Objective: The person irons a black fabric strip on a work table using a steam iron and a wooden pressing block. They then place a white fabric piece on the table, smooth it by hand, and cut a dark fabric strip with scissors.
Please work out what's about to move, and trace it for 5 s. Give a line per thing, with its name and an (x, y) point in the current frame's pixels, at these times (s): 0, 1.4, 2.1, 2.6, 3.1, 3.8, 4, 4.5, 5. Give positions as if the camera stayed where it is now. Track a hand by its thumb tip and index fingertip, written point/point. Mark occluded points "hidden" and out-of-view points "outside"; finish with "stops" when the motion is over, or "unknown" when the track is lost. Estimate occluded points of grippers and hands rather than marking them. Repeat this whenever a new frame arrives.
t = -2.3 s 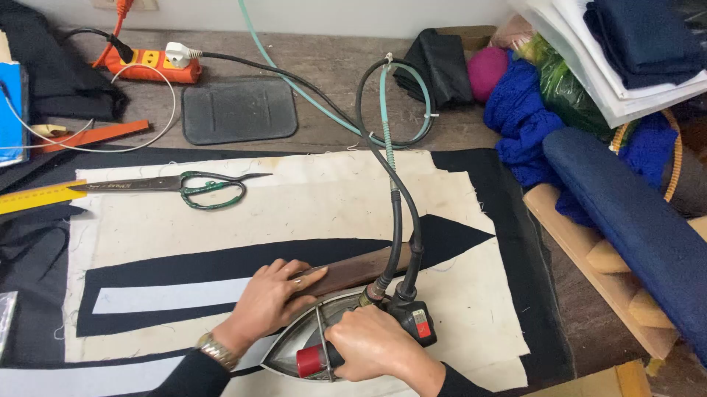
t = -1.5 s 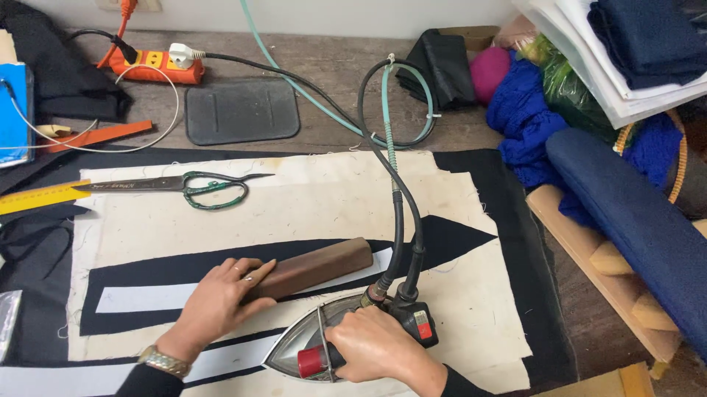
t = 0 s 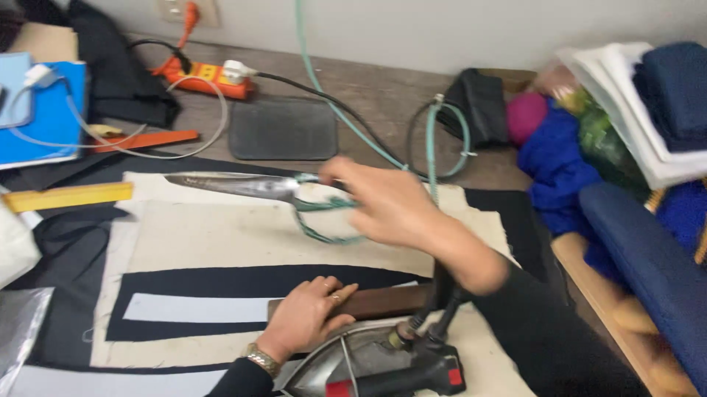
wooden pressing block: (353, 305) (269, 289) (269, 294) (265, 294) (269, 292) (297, 303) (305, 306) stops
large green-handled scissors: (285, 190) (492, 366) (484, 358) (489, 355) (480, 355) (506, 329) (499, 331) (425, 240) (412, 222)
pointed black fabric scrap: hidden hidden hidden hidden (488, 273) (479, 270) (458, 250) (159, 262) (86, 203)
left hand: (355, 318)/(357, 285) (285, 317)/(300, 277) (293, 318)/(306, 278) (285, 320)/(300, 279) (292, 316)/(304, 277) (440, 275)/(443, 262) (416, 246)/(411, 244) (129, 278)/(123, 276) (101, 246)/(86, 227)
right hand: (364, 211)/(328, 181) outside/(485, 382) outside/(475, 371) outside/(472, 366) (474, 376)/(452, 364) (489, 335)/(492, 354) (477, 341)/(479, 349) (431, 266)/(436, 246) (423, 242)/(425, 221)

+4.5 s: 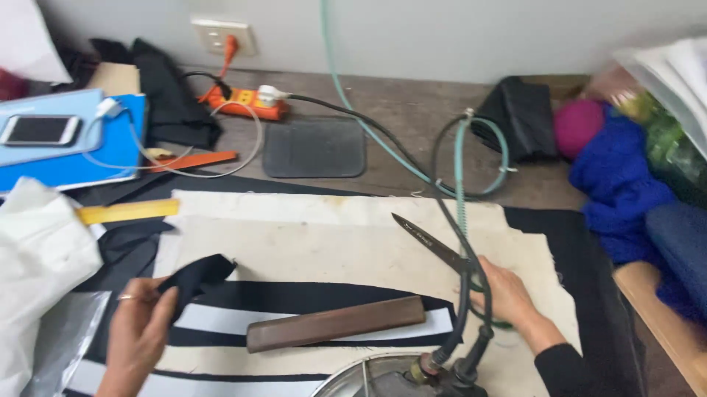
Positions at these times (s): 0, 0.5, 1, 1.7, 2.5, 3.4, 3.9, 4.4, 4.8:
steam iron: (392, 382) (392, 382) (392, 382) outside stops
wooden pressing block: (336, 324) (336, 324) (348, 316) (356, 319) (376, 316) (328, 294) (388, 312) (334, 313) (308, 292)
large green-handled scissors: (458, 265) (443, 245) (450, 248) stops
pointed black fabric scrap: (197, 278) (138, 223) (172, 226) stops
left hand: (173, 291)/(168, 287) (151, 260)/(140, 243) (337, 335)/(353, 318) (324, 365)/(341, 328) (352, 354)/(373, 323) (320, 334)/(326, 291) (387, 350)/(400, 307) (307, 350)/(333, 312) (283, 336)/(288, 290)
right hand: (466, 292)/(472, 271) (457, 266)/(460, 243) (492, 361)/(494, 361) outside stops

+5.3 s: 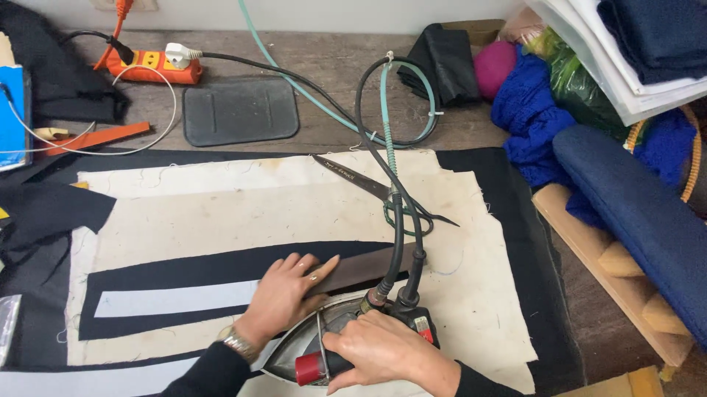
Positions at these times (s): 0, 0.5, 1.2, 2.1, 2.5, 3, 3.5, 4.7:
wooden pressing block: (345, 272) (346, 275) (264, 293) (352, 274) (344, 279) (282, 299) (275, 279) (304, 285)
left hand: (326, 297)/(336, 255) (324, 299)/(335, 258) (216, 323)/(221, 287) (327, 300)/(334, 255) (316, 305)/(326, 262) (245, 334)/(251, 285) (240, 311)/(248, 267) (264, 313)/(279, 271)

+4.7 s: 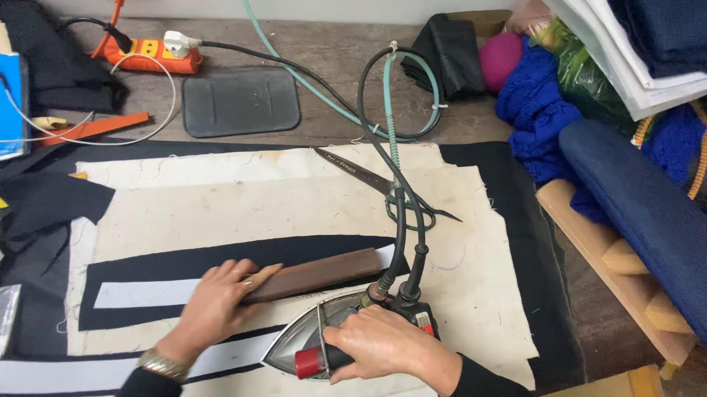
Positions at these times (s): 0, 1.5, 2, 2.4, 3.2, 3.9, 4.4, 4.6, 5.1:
steam iron: (348, 337) (349, 335) (349, 335) (349, 335) (351, 337) (352, 337) (358, 336) (375, 332) (452, 318)
wooden pressing block: (304, 278) (234, 293) (234, 292) (234, 292) (237, 292) (238, 292) (237, 292) (238, 292) (236, 312)
large green-handled scissors: (387, 186) (387, 188) (503, 209) stops
left hand: (264, 305)/(279, 264) (201, 328)/(208, 283) (199, 326)/(206, 281) (197, 330)/(206, 284) (203, 325)/(209, 285) (203, 325)/(209, 286) (204, 325)/(208, 286) (204, 324)/(208, 287) (211, 347)/(209, 306)
right hand: (333, 383)/(346, 342) (420, 223)/(413, 196) (515, 255)/(524, 233) (459, 265)/(456, 258) (325, 395)/(347, 345) (331, 388)/(347, 345) (339, 386)/(354, 344) (359, 381)/(376, 342) (443, 351)/(440, 325)

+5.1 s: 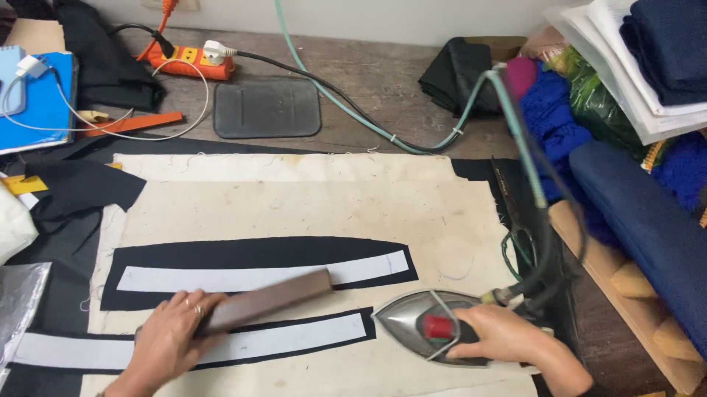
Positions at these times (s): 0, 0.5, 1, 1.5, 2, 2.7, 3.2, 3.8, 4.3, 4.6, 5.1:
steam iron: (458, 328) (483, 300) (383, 176) (278, 113) (285, 113) stops
wooden pressing block: (249, 305) (310, 341) (354, 334) (291, 330) (348, 335) (250, 350) (233, 359) (233, 359) (245, 357) (250, 357) (369, 329)
wide black fabric strip with white interfacing: (262, 272) (262, 272) (262, 272) (262, 272) (262, 272) (262, 272) (259, 273) (268, 225) (270, 194) stops
left hand: (223, 337)/(224, 297) (272, 357)/(289, 324) (341, 342)/(340, 315) (336, 314)/(326, 318) (325, 332)/(338, 313) (219, 380)/(228, 336) (185, 293)/(186, 273) (148, 214)/(139, 214) (207, 342)/(205, 321) (240, 379)/(230, 340) (362, 350)/(357, 314)
right hand: (449, 357)/(447, 332) (474, 286)/(481, 283) (359, 158)/(378, 161) (254, 99)/(272, 75) (393, 217)/(392, 218) (435, 309)/(433, 314) (389, 257)/(393, 243) (400, 209)/(403, 205) (273, 358)/(261, 321) (281, 367)/(259, 333) (396, 345)/(386, 312)

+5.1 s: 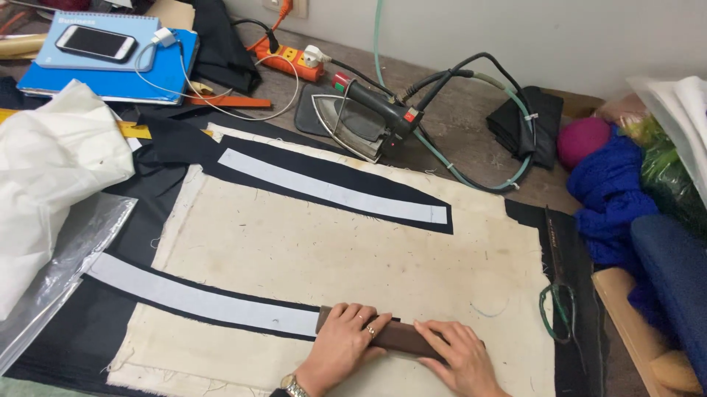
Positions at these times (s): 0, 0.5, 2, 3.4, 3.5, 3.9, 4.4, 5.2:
wooden pressing block: (392, 336) (340, 329) (379, 334) (376, 324) (362, 326) (270, 334) (411, 353) (317, 333)
left hand: (385, 351)/(388, 315) (275, 309)/(271, 283) (199, 283)/(201, 254) (194, 281)/(203, 258) (195, 280)/(203, 258) (184, 278)/(197, 260) (190, 278)/(199, 259) (190, 279)/(200, 260)
right hand: (418, 358)/(416, 322) (351, 351)/(345, 315) (363, 351)/(368, 310) (353, 339)/(359, 297) (338, 341)/(342, 299) (264, 351)/(254, 304) (395, 367)/(397, 322) (249, 334)/(271, 308)

